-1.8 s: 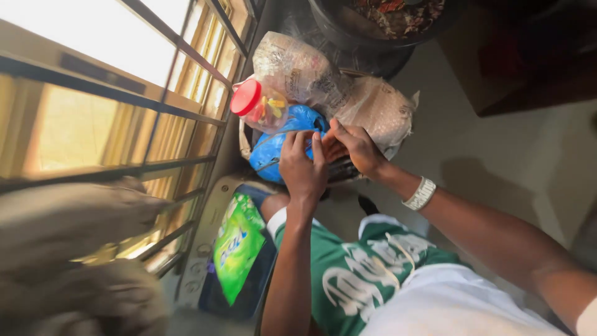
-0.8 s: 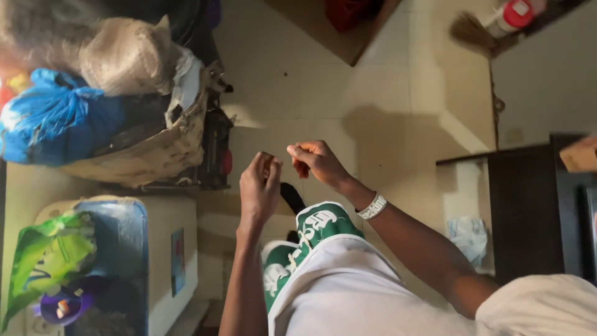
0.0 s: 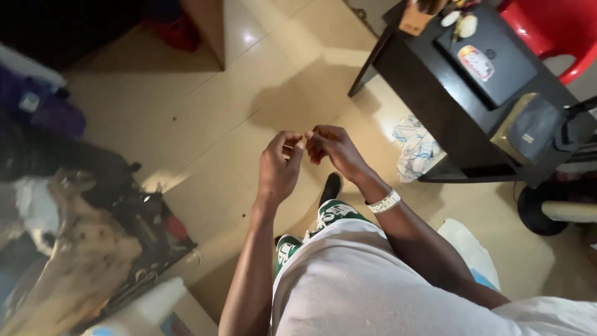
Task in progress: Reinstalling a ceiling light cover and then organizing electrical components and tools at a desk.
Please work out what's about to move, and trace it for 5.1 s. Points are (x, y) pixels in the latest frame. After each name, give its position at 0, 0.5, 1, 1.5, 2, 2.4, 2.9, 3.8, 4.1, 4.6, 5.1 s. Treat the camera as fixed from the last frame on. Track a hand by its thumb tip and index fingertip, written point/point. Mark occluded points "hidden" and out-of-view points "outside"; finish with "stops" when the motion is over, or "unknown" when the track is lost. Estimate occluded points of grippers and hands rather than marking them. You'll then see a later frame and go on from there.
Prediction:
small open cardboard box: (420, 14) (420, 14) (420, 14) (420, 14) (419, 10) (410, 22) (400, 34) (407, 24) (407, 19) (405, 18) (406, 29)
thin yellow-green tester screwdriver: hidden (456, 32) (456, 32) (456, 32) (455, 30) (450, 36) (454, 25) outside outside outside (428, 3)
left hand: (301, 144)/(297, 138) (412, 52)/(408, 52) outside outside outside outside outside outside outside outside outside
right hand: (309, 132)/(310, 148) (420, 52)/(417, 68) outside/(437, 15) outside (461, 11)/(468, 15) (460, 21)/(464, 22) (468, 8)/(469, 11) outside outside outside outside

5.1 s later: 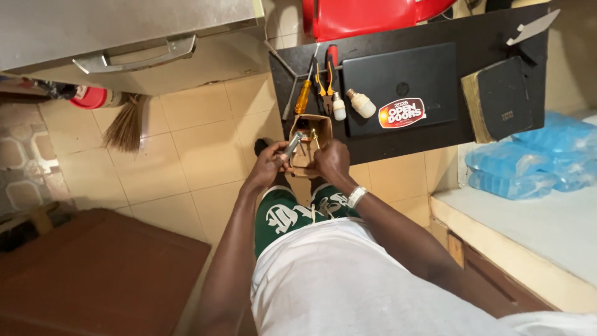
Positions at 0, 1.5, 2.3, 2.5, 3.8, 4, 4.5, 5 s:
small open cardboard box: (310, 145) (305, 137) (313, 137) (313, 137) (326, 143) stops
silver metal cylinder: (293, 145) (308, 135) hidden hidden (326, 144) (326, 144) (326, 144) hidden
yellow-handled pliers: (326, 91) (326, 91) (326, 91) (326, 91) (322, 86) (323, 85) (337, 77) (319, 133)
left hand: (286, 154)/(290, 145) (301, 153)/(303, 143) (300, 145)/(302, 136) (302, 144)/(301, 136) (321, 109)/(320, 106) (323, 109)/(321, 107) (322, 107)/(319, 106) (312, 110)/(313, 113)
right hand: (319, 151)/(321, 154) (306, 142)/(307, 137) (310, 155)/(326, 129) (313, 148)/(326, 129) (326, 89)/(339, 80) (330, 86)/(337, 84) (345, 78)/(345, 76) (327, 136)/(331, 134)

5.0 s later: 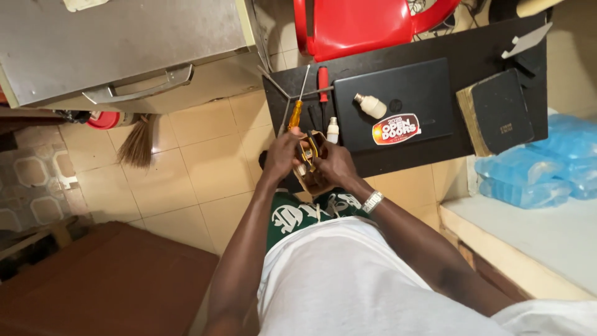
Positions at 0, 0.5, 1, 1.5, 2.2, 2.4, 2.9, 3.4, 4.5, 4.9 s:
yellow-handled pliers: (311, 153) (315, 165) stops
large cream light bulb: (371, 106) (370, 94) (367, 95) (342, 126) (337, 142) (338, 143) (337, 142) hidden (325, 145) (325, 145)
orange-handled screwdriver: (296, 113) (296, 113) (296, 113) (296, 113) (296, 107) (298, 106) (300, 109) (302, 136) (317, 156) (314, 154)
left hand: (299, 134)/(302, 136) (307, 155)/(309, 144) (310, 156)/(309, 146) (306, 159)/(307, 143) (296, 118)/(293, 119) (302, 112)/(294, 107) (300, 116)/(296, 108) (303, 137)/(298, 127) (309, 162)/(303, 159) (308, 158)/(302, 162)
right hand: (316, 158)/(321, 155) (360, 105)/(366, 94) (364, 104)/(369, 89) (334, 132)/(348, 121) (332, 148)/(346, 137) (332, 149)/(346, 138) (330, 144)/(345, 137) (312, 133)/(315, 125) (316, 162)/(322, 160) (312, 151)/(319, 154)

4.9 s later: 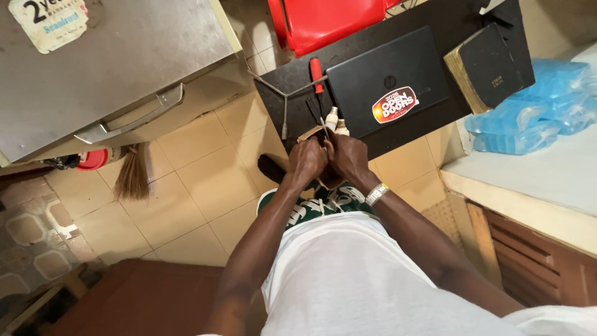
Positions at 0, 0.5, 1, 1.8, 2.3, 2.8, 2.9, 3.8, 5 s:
small open cardboard box: (323, 157) (326, 157) (326, 157) (326, 157) (326, 157) (326, 157) (326, 157) (313, 154) (311, 151)
orange-handled screwdriver: (328, 144) (328, 163) stops
Y-shaped metal socket wrench: (285, 96) (286, 96) (288, 97) (310, 108) (318, 137) (322, 145) (322, 147) (311, 146) (306, 140)
left hand: (322, 149)/(316, 154) (298, 116)/(295, 116) (294, 115)/(284, 102) (317, 125)/(314, 124) (298, 127)/(294, 126) (298, 135)/(299, 140) (297, 135)/(297, 142) (294, 146)/(289, 143) (290, 122)/(284, 119)
right hand: (326, 141)/(333, 143) (327, 86)/(331, 73) (321, 85)/(318, 76) (339, 84)/(337, 78) (352, 116)/(353, 102) (355, 126)/(358, 116) (354, 128)/(358, 118) (344, 130)/(341, 130) (317, 79)/(322, 71)

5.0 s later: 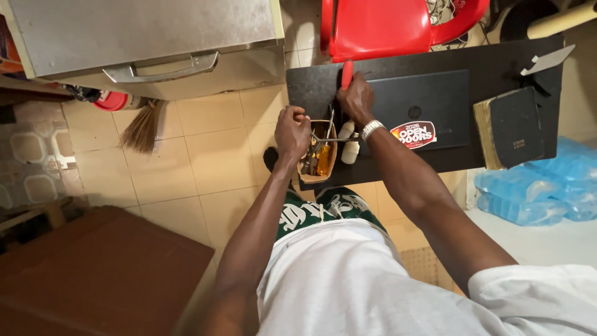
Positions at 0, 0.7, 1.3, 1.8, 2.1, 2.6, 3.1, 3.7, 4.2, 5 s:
red-handled screwdriver: (347, 75) (338, 65) (323, 115) (310, 128) (304, 124) stops
slim black tool: (330, 114) (330, 114) (330, 114) (330, 114) (330, 114) (334, 109) (329, 109) (343, 99) (315, 130) (324, 129)
left hand: (306, 117)/(301, 112) (319, 112)/(317, 110) (296, 135)/(298, 133) (306, 144)/(296, 126) (308, 136)/(299, 125) (306, 136)/(296, 124) (306, 140)/(295, 124) (309, 140)/(296, 127) (304, 140)/(293, 127) (304, 144)/(298, 134)
right hand: (344, 85)/(352, 80) (343, 81)/(341, 74) (320, 130)/(322, 119) (305, 144)/(311, 138) (305, 144)/(309, 136) (337, 102)/(340, 101) (329, 107)/(336, 103) (348, 92)/(356, 83) (317, 124)/(323, 118) (360, 140)/(362, 136)

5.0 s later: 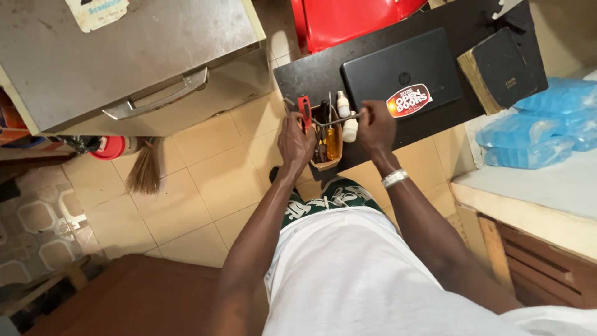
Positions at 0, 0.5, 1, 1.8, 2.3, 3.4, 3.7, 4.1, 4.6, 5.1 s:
large cream light bulb: (350, 130) (355, 123) (364, 115) (379, 93) (356, 103) (326, 148) (325, 147) (326, 150) (327, 152) (335, 150)
small white light bulb: (342, 105) (342, 105) hidden hidden (327, 117) (314, 149) (315, 151) (314, 154) (316, 156) (320, 149)
left hand: (311, 126)/(302, 118) (351, 116)/(351, 115) (354, 98)/(353, 92) (353, 89)/(353, 77) (333, 123)/(319, 112) (312, 152)/(309, 143) (312, 153)/(309, 145) (308, 153)/(310, 145) (310, 157)/(308, 151) (324, 155)/(316, 150)
right hand: (363, 109)/(364, 105) (350, 126)/(364, 122) (363, 118)/(371, 115) (381, 94)/(383, 88) (357, 108)/(355, 88) (323, 158)/(332, 142) (323, 159)/(332, 146) (321, 164)/(330, 145) (329, 168)/(332, 142) (350, 143)/(350, 131)

